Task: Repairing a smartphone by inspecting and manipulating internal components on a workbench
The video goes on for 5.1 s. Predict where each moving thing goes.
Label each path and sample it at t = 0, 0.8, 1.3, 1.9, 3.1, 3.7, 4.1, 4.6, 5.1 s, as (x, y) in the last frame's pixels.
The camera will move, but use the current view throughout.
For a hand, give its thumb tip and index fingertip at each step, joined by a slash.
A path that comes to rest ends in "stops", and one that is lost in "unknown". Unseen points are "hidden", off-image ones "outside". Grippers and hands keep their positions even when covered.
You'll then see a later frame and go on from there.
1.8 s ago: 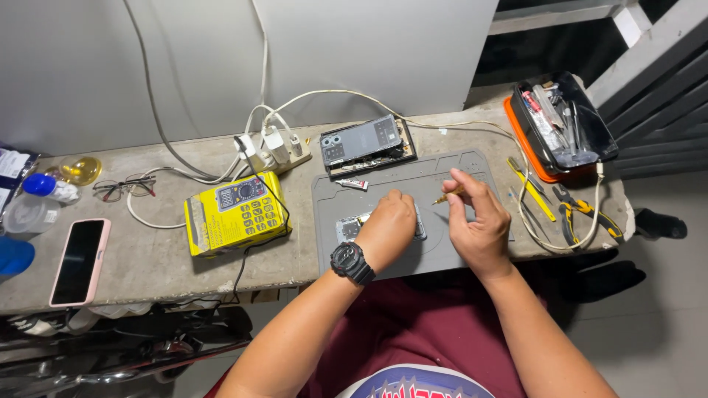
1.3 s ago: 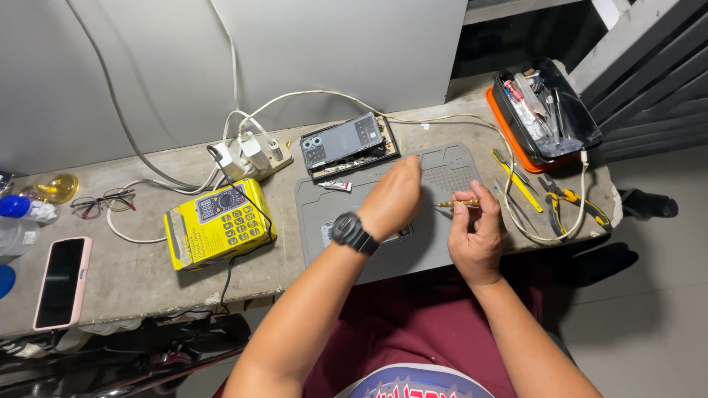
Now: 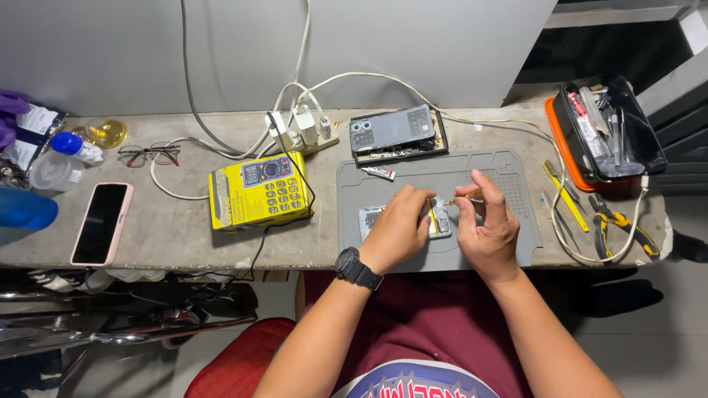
gold precision screwdriver: (464, 198) (446, 194) (449, 195) (456, 196) (484, 195) (515, 211) (502, 203) (454, 190) (446, 188)
left hand: (426, 218)/(434, 194) (427, 217)/(434, 194) (428, 211)/(433, 202) (432, 209)/(433, 209) (438, 206)/(433, 209) (494, 157)/(493, 156) (460, 166)/(463, 161) (417, 214)/(419, 193) (416, 213)/(419, 192)
right hand: (464, 198)/(478, 173) (447, 192)/(442, 171) (443, 196)/(441, 173) (460, 191)/(454, 164) (497, 190)/(499, 168) (523, 213)/(540, 193) (499, 208)/(531, 181) (455, 194)/(470, 164) (443, 187)/(446, 161)

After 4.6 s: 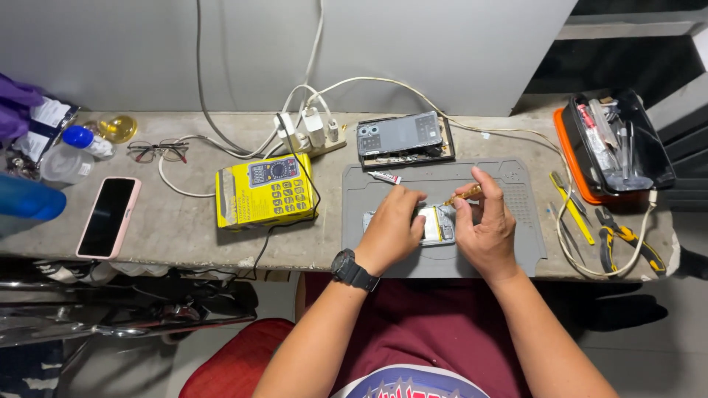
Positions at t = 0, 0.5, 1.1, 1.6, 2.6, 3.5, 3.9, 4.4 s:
gold precision screwdriver: (460, 196) (452, 193) (445, 194) (447, 198) (486, 197) (519, 208) (468, 197) (456, 195)
left hand: (422, 218)/(424, 197) (421, 217)/(424, 196) (420, 212)/(424, 203) (426, 211)/(426, 208) (432, 205)/(429, 209) (468, 173)/(462, 177) (430, 211)/(448, 204) (429, 209)/(444, 202)
right hand: (461, 199)/(477, 170) (449, 192)/(453, 166) (438, 193)/(437, 168) (447, 194)/(448, 168) (499, 191)/(503, 169) (521, 206)/(534, 185) (469, 196)/(475, 173) (455, 192)/(456, 174)

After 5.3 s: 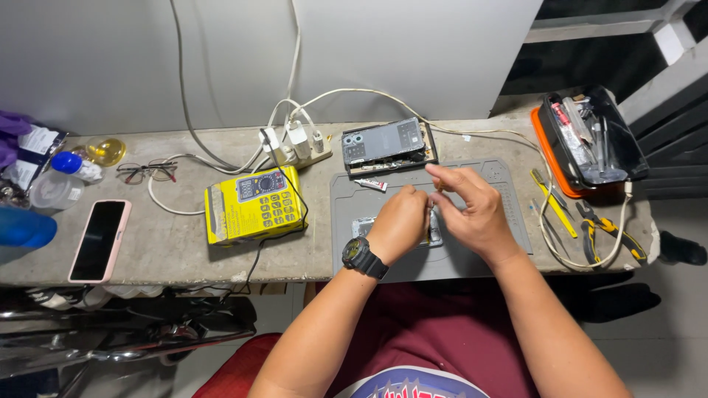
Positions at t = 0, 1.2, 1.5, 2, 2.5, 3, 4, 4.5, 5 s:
gold precision screwdriver: (435, 191) (506, 211) (510, 216) (505, 216) (464, 212) (462, 207) (510, 200) (461, 204) (414, 232)
left hand: (423, 211)/(421, 212) (430, 205)/(428, 202) (439, 176)/(427, 181) (421, 210)/(417, 212) (426, 207)/(421, 211) (435, 205)/(429, 200) (474, 205)/(456, 230) unknown
right hand: (433, 192)/(428, 166) (515, 212)/(528, 190) (518, 216)/(536, 197) (513, 217)/(531, 198) (461, 210)/(477, 186) (455, 213)/(477, 184) (497, 215)/(528, 188) (464, 213)/(458, 204) (409, 245)/(406, 221)

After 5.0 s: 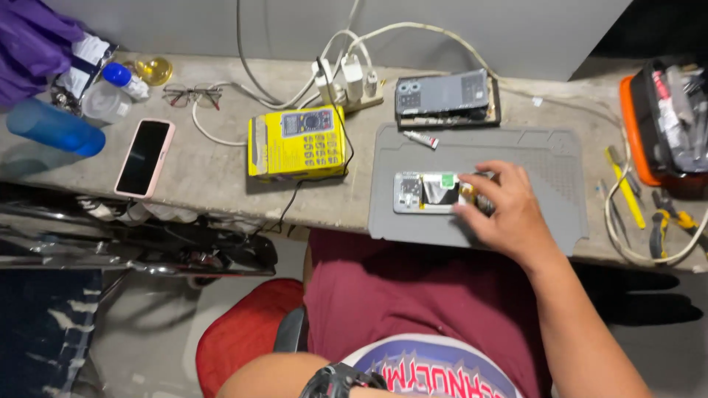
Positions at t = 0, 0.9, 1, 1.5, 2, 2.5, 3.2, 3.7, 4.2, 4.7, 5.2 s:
opened smartphone with exposed battery: (442, 193) (441, 196) (443, 197) (446, 194) (446, 195) (468, 150) (469, 192) (457, 192) (448, 188) (439, 185) (439, 185)
gold precision screwdriver: (468, 192) (468, 204) (467, 208) (472, 216) (478, 221) (530, 223) (542, 176) (508, 166) (544, 169) (507, 185) (493, 187)
left hand: outside (443, 220)/(452, 173) (444, 220)/(454, 170) (443, 220)/(459, 171) (447, 180)/(458, 170) (446, 151)/(441, 120) (394, 169)/(401, 164) (440, 218)/(460, 167) (440, 214)/(448, 166) stops
right hand: (459, 206)/(461, 179) (460, 221)/(460, 181) (463, 219)/(461, 182) (461, 221)/(470, 187) (467, 216)/(472, 183) (509, 200)/(513, 179) (509, 176)/(488, 167) (481, 170)/(462, 168) (544, 171)/(543, 161) (499, 194)/(537, 156) (489, 194)/(513, 163)

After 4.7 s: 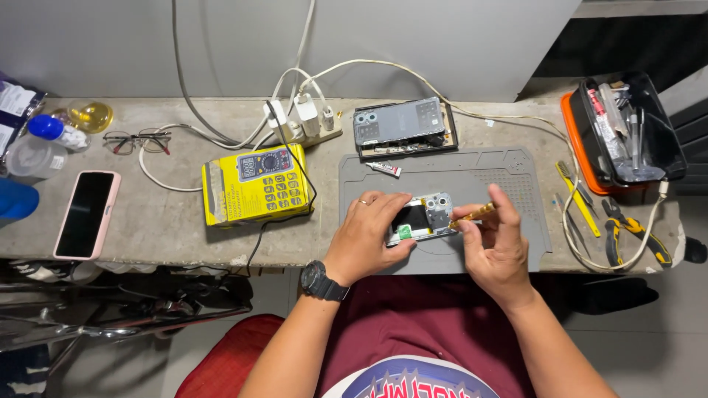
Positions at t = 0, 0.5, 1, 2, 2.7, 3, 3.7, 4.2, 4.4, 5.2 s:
gold precision screwdriver: (472, 214) (460, 217) (443, 221) (447, 215) (447, 212) (453, 215) (499, 217) (544, 223) (525, 211) (453, 201)
left hand: (408, 244)/(410, 198) (408, 244)/(409, 198) (408, 243)/(410, 199) (420, 235)/(419, 228) (432, 229)/(427, 231) (432, 228)/(427, 228) (452, 196)/(446, 199) (508, 161)/(503, 163) (477, 169)/(480, 164) (414, 221)/(422, 205)
right hand: (466, 223)/(497, 186) (456, 224)/(475, 192) (445, 225)/(442, 204) (450, 219)/(447, 197) (453, 220)/(451, 202) (458, 221)/(455, 200) (501, 219)/(517, 196) (542, 225)/(568, 205) (521, 214)/(543, 188) (446, 206)/(462, 177)

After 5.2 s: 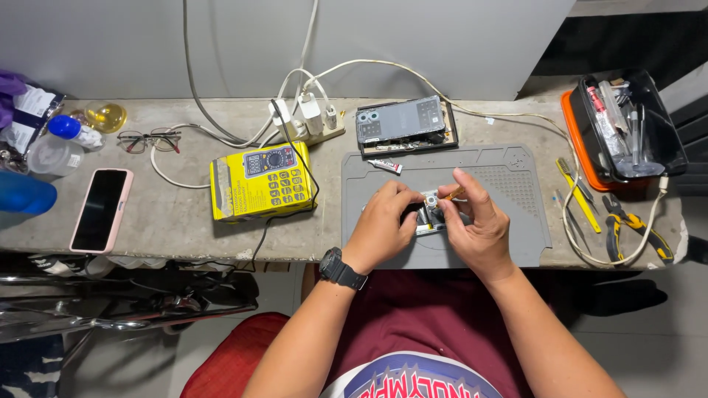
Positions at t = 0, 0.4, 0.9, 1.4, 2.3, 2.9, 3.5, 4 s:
gold precision screwdriver: (450, 196) (434, 197) (438, 193) (441, 191) (448, 193) (449, 193) (508, 197) (535, 202)
left hand: (414, 216)/(421, 201) (414, 216)/(421, 201) (421, 209)/(420, 211) (424, 208)/(418, 215) (422, 210)/(418, 210) (428, 205)/(418, 208) (422, 209)/(416, 205) (508, 160)/(501, 156)
right hand: (444, 201)/(459, 172) (431, 202)/(427, 179) (441, 195)/(434, 174) (447, 193)/(439, 169) (452, 193)/(448, 169) (447, 197)/(452, 169) (510, 198)/(530, 175) (536, 204)/(570, 181)

